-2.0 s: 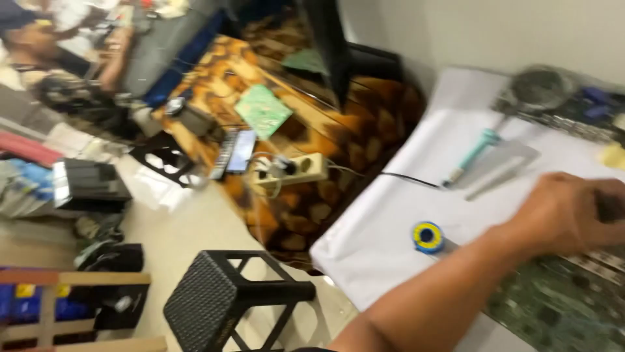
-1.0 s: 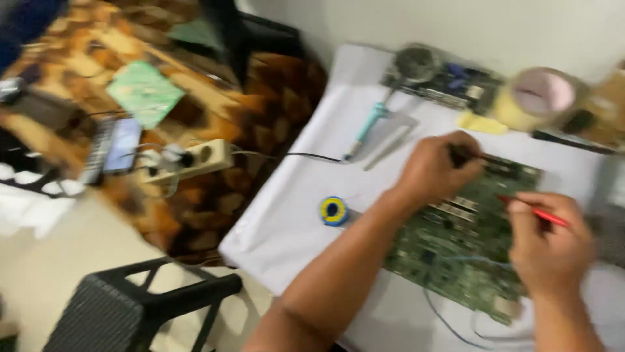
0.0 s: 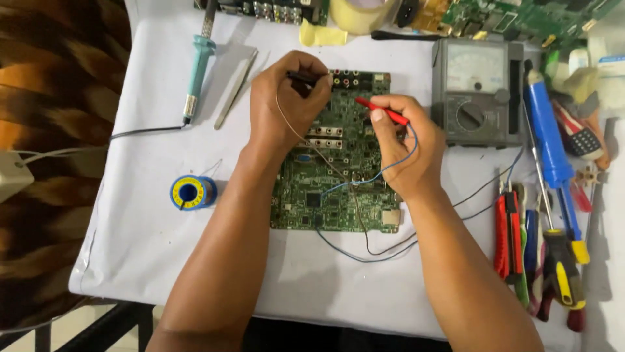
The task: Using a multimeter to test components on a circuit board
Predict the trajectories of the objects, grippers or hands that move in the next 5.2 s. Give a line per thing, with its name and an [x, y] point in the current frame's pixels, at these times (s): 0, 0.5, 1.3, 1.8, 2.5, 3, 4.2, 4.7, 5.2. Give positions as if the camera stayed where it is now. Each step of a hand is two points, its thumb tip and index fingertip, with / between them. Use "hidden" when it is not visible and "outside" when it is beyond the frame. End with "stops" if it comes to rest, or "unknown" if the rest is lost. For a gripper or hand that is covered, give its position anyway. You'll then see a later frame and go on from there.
red multimeter probe: [383, 111] [378, 117] [381, 114] [387, 107] [388, 111] [391, 110] [393, 119] [398, 121] [399, 122]
right hand: [377, 112]/[373, 104] [372, 117]/[368, 109] [377, 115]/[372, 108] [383, 111]/[379, 101] [382, 113]/[382, 104] [385, 107]/[386, 102] [382, 111]/[382, 114] [383, 110]/[388, 120] [383, 110]/[392, 119]

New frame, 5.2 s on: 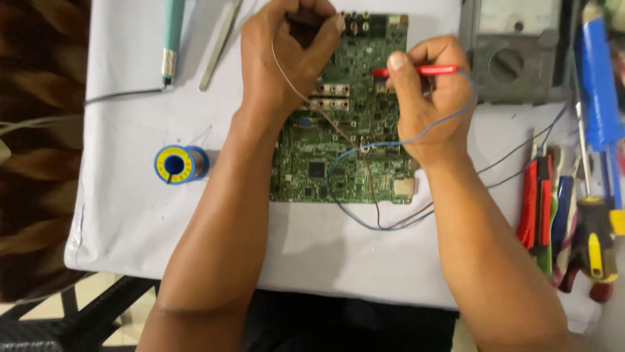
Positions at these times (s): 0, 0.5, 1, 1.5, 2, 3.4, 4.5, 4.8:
red multimeter probe: [417, 70] [418, 68] [421, 67] [448, 45] [446, 46] [436, 46] [429, 48] [424, 54]
black multimeter probe: [306, 18] [306, 17] [306, 16] [293, 12] [280, 8] outside hidden hidden
left hand: [337, 21]/[326, 21] [336, 17]/[321, 22] [338, 16]/[326, 21] [323, 12]/[300, 31] outside/[302, 8] outside/[268, 20] outside outside/[291, 10]
right hand: [398, 55]/[408, 67] [399, 55]/[410, 64] [406, 51]/[413, 59] [457, 40]/[448, 30] [453, 40]/[443, 31] [442, 41]/[429, 33] [425, 41]/[418, 36] [410, 50]/[411, 43]

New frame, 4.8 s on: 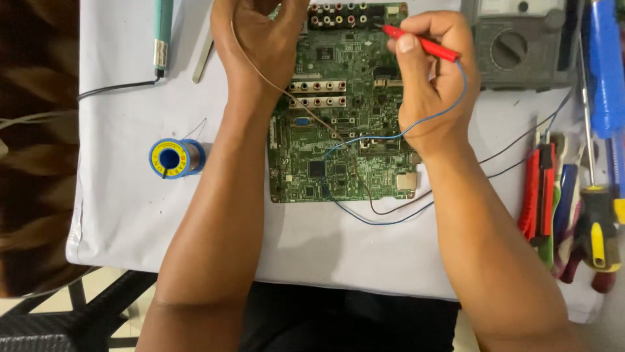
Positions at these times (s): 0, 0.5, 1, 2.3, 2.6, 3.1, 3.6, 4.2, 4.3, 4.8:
red multimeter probe: [422, 44] [407, 65] [403, 81] [409, 73] [407, 69] [406, 73] [407, 70] [405, 74] [407, 69] [404, 76]
black multimeter probe: hidden [296, 26] [301, 36] [312, 37] [325, 48] [327, 56] [327, 54] [323, 61] stops
left hand: outside/[279, 2] [319, 24]/[319, 9] [320, 40]/[328, 27] [337, 54]/[341, 35] [349, 70]/[353, 50] [349, 78]/[352, 61] [343, 79]/[355, 62] [345, 82]/[354, 65] stops
right hand: [408, 40]/[408, 32] [389, 61]/[388, 58] [385, 78]/[380, 81] [392, 75]/[388, 80] [390, 71]/[385, 76] [389, 73]/[385, 81] [387, 72]/[384, 80] [384, 73]/[380, 79] [385, 72]/[377, 81] [388, 73]/[382, 85]

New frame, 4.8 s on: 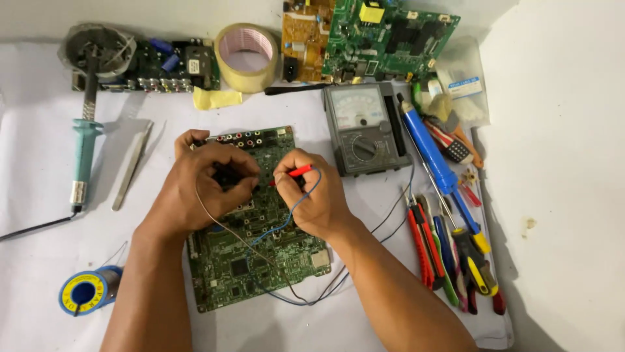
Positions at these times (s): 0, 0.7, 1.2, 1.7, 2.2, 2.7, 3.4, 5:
black multimeter probe: [228, 174] [230, 177] [229, 170] [223, 163] [225, 166] [229, 166] [229, 165] [133, 153]
left hand: [253, 183]/[253, 172] [253, 190]/[254, 173] [254, 186]/[255, 170] [250, 174]/[249, 165] [253, 175]/[250, 166] [255, 177]/[251, 167] [255, 176]/[251, 166] [162, 154]/[164, 154]
right hand: [281, 174]/[280, 182] [279, 175]/[279, 183] [282, 174]/[281, 181] [290, 176]/[286, 183] [288, 176]/[285, 184] [287, 176]/[284, 183] [283, 175]/[281, 183] [269, 182]/[257, 179]

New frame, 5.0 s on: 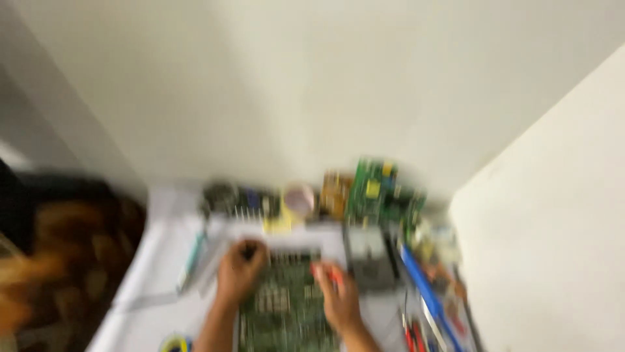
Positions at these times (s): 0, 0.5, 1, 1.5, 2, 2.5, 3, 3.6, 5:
red multimeter probe: [331, 275] [341, 303] [352, 335] outside outside outside outside outside outside
black multimeter probe: [248, 252] [246, 286] [244, 325] outside outside hidden hidden outside outside
large green circuit board: [285, 321] [285, 321] [285, 321] [285, 321] [300, 331] outside outside stops

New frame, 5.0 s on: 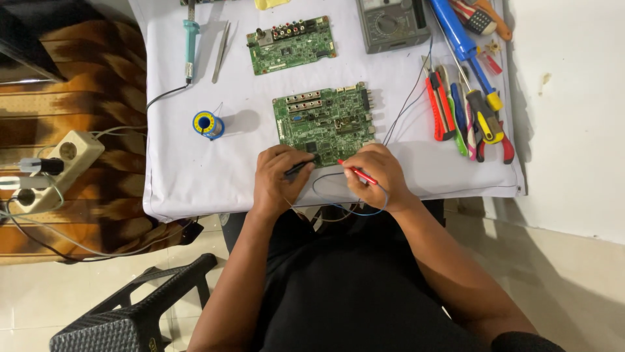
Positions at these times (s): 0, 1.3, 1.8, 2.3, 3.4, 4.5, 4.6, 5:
red multimeter probe: [358, 173] [358, 172] [358, 170] [362, 162] stops
right hand: [347, 168]/[346, 166] [346, 169]/[345, 167] [345, 168]/[345, 167] [351, 161]/[350, 154] [347, 160]/[347, 155] [348, 160]/[349, 154] [348, 160]/[348, 154] [349, 164]/[350, 160]

